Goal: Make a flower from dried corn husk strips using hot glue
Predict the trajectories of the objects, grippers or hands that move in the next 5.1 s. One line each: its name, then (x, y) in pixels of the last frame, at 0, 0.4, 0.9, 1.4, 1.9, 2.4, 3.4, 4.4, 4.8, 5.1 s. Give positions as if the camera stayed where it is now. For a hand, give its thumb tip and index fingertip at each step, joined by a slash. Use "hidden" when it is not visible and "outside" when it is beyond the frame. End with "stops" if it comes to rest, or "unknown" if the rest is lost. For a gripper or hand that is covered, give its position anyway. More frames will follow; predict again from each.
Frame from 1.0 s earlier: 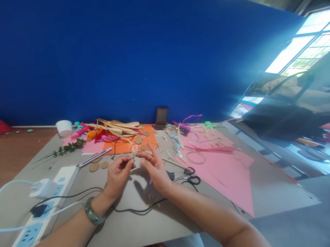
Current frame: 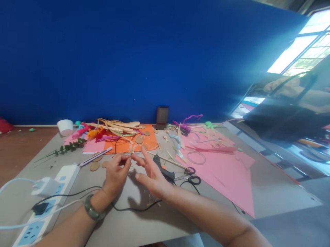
corn husk flower: (130, 151) (130, 151) (128, 149) (125, 147) (119, 143) (124, 145) (133, 151) (131, 152) (133, 155) (134, 157)
corn husk petal: hidden hidden hidden (144, 166) (141, 168) (142, 164) (142, 152) (144, 149) (140, 151) (139, 152)
left hand: (130, 159)/(130, 160) (129, 159)/(130, 160) (128, 157)/(127, 158) (125, 153)/(123, 153) (120, 150)/(119, 150) (125, 152)/(124, 153) (135, 158)/(132, 159) (136, 160)/(132, 161) (138, 162)/(133, 163) (138, 164)/(133, 163)
right hand: (135, 176)/(140, 146) (137, 177)/(139, 147) (143, 162)/(146, 143) (149, 157)/(150, 163) (141, 169)/(147, 174) (142, 163)/(145, 163) (142, 154)/(144, 155) (143, 152)/(146, 153) (140, 155)/(142, 158) (139, 157)/(141, 160)

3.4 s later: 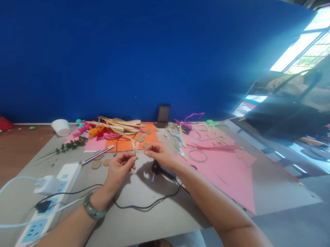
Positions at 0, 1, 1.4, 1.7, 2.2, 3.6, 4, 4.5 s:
left hand: (137, 157)/(134, 157) (138, 158)/(134, 159) (140, 160)/(136, 161) (140, 163)/(135, 161) (140, 163)/(136, 163) (140, 162)/(141, 161) (140, 162)/(139, 161) (141, 163)/(139, 163)
right hand: (144, 152)/(146, 154) (146, 150)/(149, 151) (142, 154)/(145, 156) (141, 155)/(144, 158) (144, 153)/(145, 156) (141, 156)/(142, 159) stops

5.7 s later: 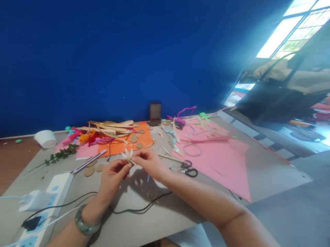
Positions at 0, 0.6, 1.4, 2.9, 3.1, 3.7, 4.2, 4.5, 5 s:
black hot glue gun: (150, 176) (150, 176) (154, 166) (140, 156) (140, 156) (140, 156) (140, 156) (140, 156) (151, 164)
right hand: (132, 158)/(133, 161) (139, 154)/(138, 146) (163, 173)/(159, 165) (146, 162)/(155, 173) (146, 162)/(156, 173) (146, 161)/(156, 172) (146, 162)/(155, 172) (146, 162)/(153, 170) (157, 168)/(156, 164)

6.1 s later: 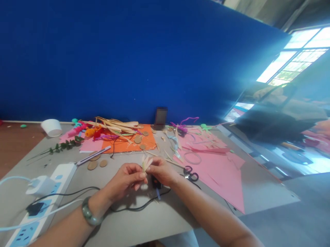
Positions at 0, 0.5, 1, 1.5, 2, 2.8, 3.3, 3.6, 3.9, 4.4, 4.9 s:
left hand: (147, 174)/(142, 178) (148, 178)/(143, 181) (150, 176)/(143, 181) (149, 176)/(143, 182) (148, 174)/(142, 180) (143, 172)/(141, 176) stops

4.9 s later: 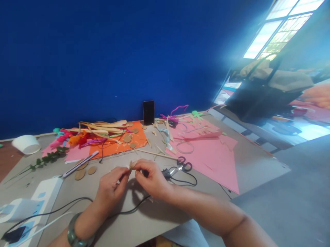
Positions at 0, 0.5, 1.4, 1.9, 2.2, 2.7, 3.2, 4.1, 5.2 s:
corn husk flower: (131, 165) (129, 166) (128, 166) (120, 161) (119, 160) (122, 161) (121, 163) (96, 152) (108, 152)
left hand: (127, 174)/(131, 175) (127, 172)/(128, 175) (128, 172)/(128, 175) (126, 167)/(125, 168) (126, 168)/(123, 169) (125, 169)/(123, 167) (126, 170)/(125, 172) (105, 156)/(104, 157) (114, 158)/(114, 159)
right hand: (137, 172)/(130, 173) (138, 172)/(129, 169) (138, 174)/(128, 168) (134, 166)/(136, 168) (126, 178)/(129, 175) (131, 171)/(133, 174) (131, 172)/(132, 176) (122, 170)/(129, 176) (126, 161)/(129, 164)

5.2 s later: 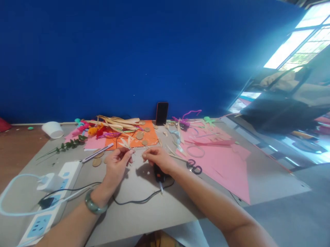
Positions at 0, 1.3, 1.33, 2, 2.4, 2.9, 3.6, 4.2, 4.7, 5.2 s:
corn husk flower: (127, 145) (137, 155) (137, 155) (140, 158) (141, 159) (142, 161) (142, 159) (143, 160) (142, 157) (136, 153)
corn husk petal: (144, 156) (146, 157) (146, 157) (145, 159) (148, 157) (151, 158) (151, 158) (152, 158) (149, 153) hidden
left hand: (133, 151)/(131, 152) (143, 162)/(138, 165) (143, 161)/(138, 164) (142, 164)/(140, 165) (143, 164)/(143, 162) (143, 165)/(142, 167) (143, 166)/(141, 164) (143, 166)/(141, 166) (143, 164)/(141, 164) (142, 159)/(139, 160)
right hand: (142, 155)/(144, 159) (149, 155)/(148, 158) (149, 153)/(149, 157) (146, 158)/(147, 161) (150, 155)/(151, 159) (151, 158)/(153, 163) (151, 158)/(153, 161) (153, 157)/(155, 161) (152, 153)/(151, 158) (171, 177)/(168, 170)

